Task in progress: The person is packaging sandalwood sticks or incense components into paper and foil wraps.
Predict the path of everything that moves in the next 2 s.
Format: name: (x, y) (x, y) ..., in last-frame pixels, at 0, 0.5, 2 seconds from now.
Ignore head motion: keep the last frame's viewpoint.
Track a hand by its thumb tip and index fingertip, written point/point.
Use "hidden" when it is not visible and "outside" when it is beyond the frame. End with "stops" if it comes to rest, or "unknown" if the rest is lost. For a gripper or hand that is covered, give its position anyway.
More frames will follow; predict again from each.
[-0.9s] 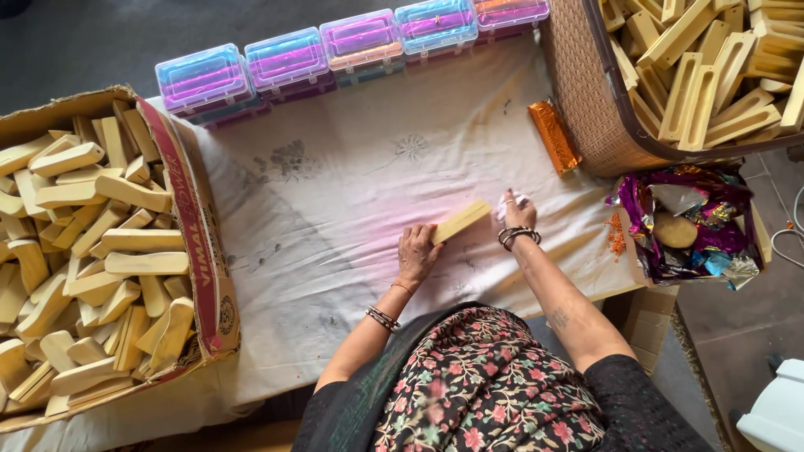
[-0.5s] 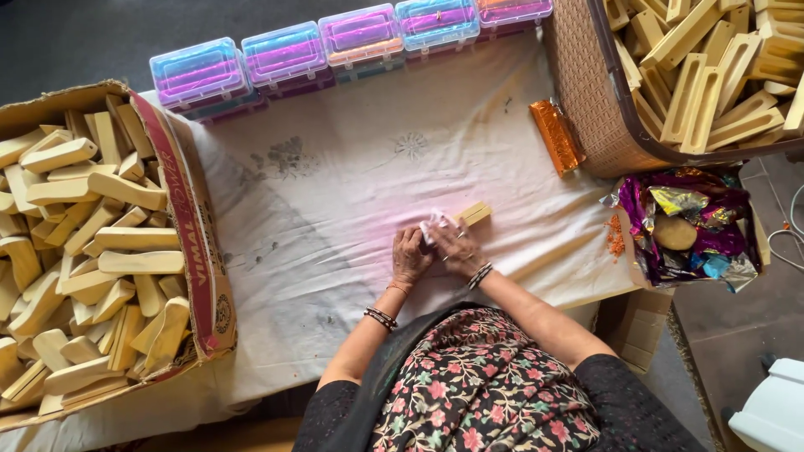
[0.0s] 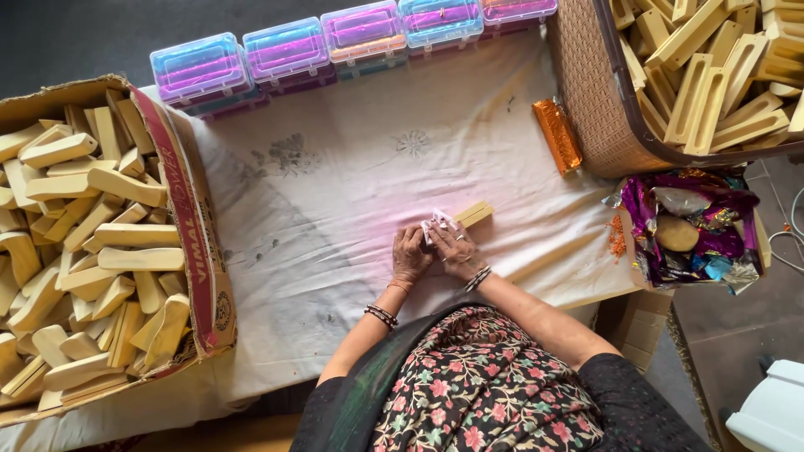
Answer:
small white and pink cloth: (436, 226) (437, 224) (490, 207)
left hand: (432, 244)/(427, 229) (430, 246)/(426, 229) (448, 241)/(447, 240)
right hand: (445, 245)/(428, 228) (448, 237)/(434, 223) (477, 225)/(466, 215)

